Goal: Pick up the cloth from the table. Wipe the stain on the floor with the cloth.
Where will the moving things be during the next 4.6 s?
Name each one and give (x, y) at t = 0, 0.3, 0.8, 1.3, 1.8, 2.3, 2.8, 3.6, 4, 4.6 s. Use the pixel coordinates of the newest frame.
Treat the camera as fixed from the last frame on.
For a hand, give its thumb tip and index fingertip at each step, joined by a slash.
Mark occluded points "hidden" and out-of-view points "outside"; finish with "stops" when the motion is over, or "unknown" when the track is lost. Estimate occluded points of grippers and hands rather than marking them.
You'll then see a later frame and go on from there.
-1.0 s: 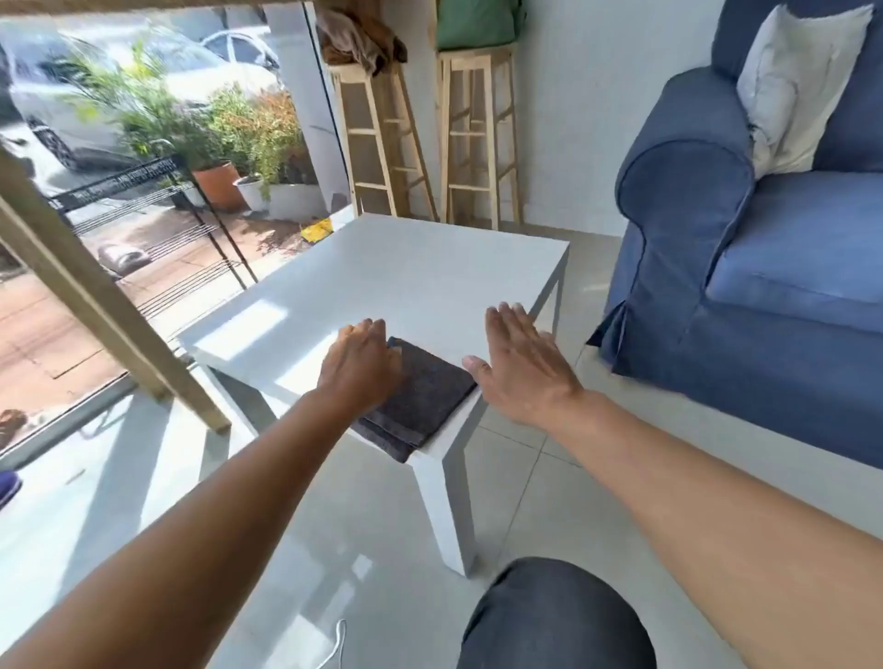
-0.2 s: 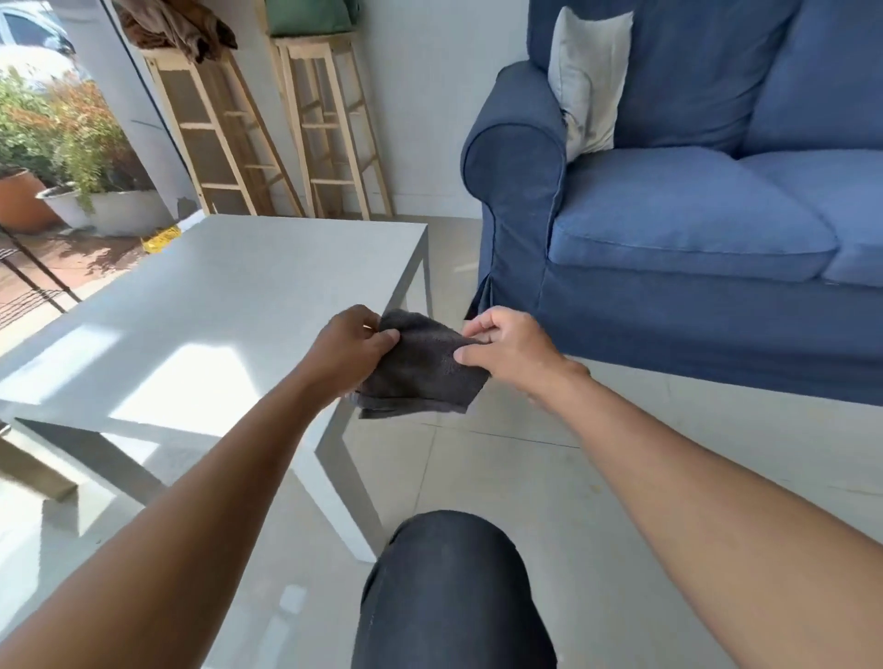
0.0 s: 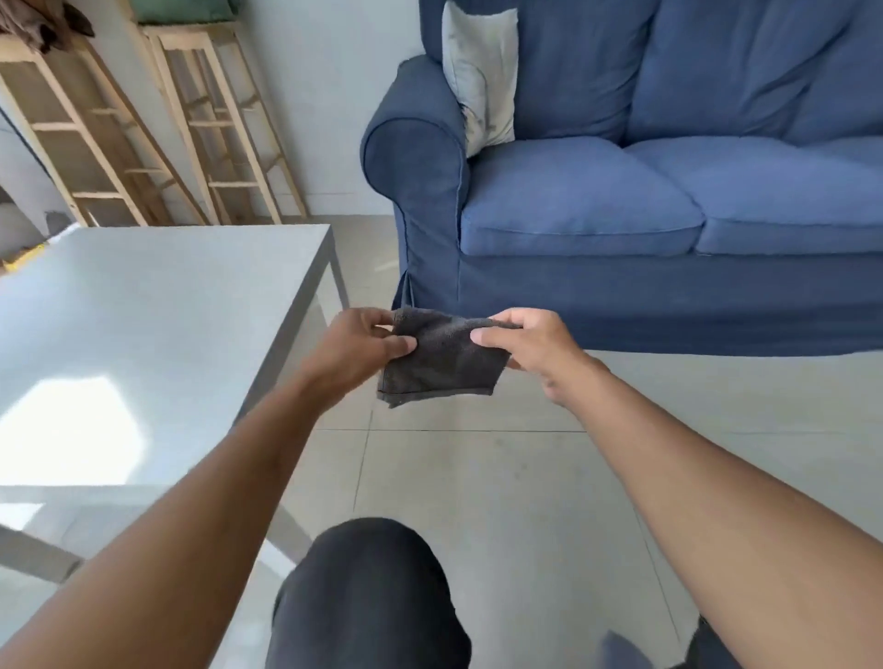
dark gray folded cloth: (443, 356) (512, 420) (511, 495) (502, 451) (511, 494) (518, 484) (598, 452) (538, 443) (634, 440) (622, 455)
left hand: (412, 345)/(410, 336) (476, 418)/(474, 417) (467, 483)/(453, 459) (467, 480)/(457, 454) (468, 479)/(457, 453) (472, 480)/(458, 453) (495, 474)/(483, 446) (497, 470)/(483, 443) (483, 473)/(469, 445) (465, 469)/(447, 446)
right hand: (468, 341)/(476, 336) (531, 410)/(537, 406) (523, 487)/(529, 467) (490, 469)/(483, 443) (502, 511)/(492, 491) (516, 508)/(509, 482) (571, 452)/(586, 439) (520, 457)/(521, 436) (608, 442)/(620, 427) (601, 466)/(609, 451)

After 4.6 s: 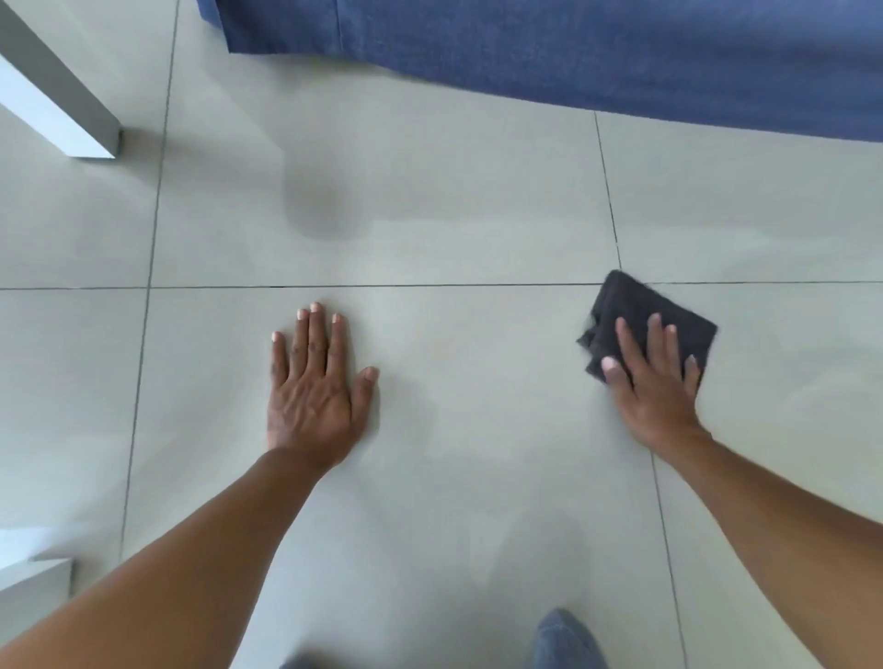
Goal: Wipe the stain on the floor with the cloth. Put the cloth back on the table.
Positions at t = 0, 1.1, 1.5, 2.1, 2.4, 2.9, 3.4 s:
dark gray folded cloth: (648, 337) (384, 313) (601, 295) (555, 394) (491, 418) (493, 444) hidden
left hand: (364, 369)/(328, 320) (329, 370)/(309, 322) (330, 372)/(306, 320) (359, 375)/(321, 320) (450, 392)/(428, 355) (438, 457)/(417, 446) unknown
right hand: (612, 357)/(623, 322) (382, 369)/(370, 331) (543, 305)/(559, 271) (507, 443)/(508, 390) (517, 404)/(532, 371) (534, 446)/(545, 432) unknown

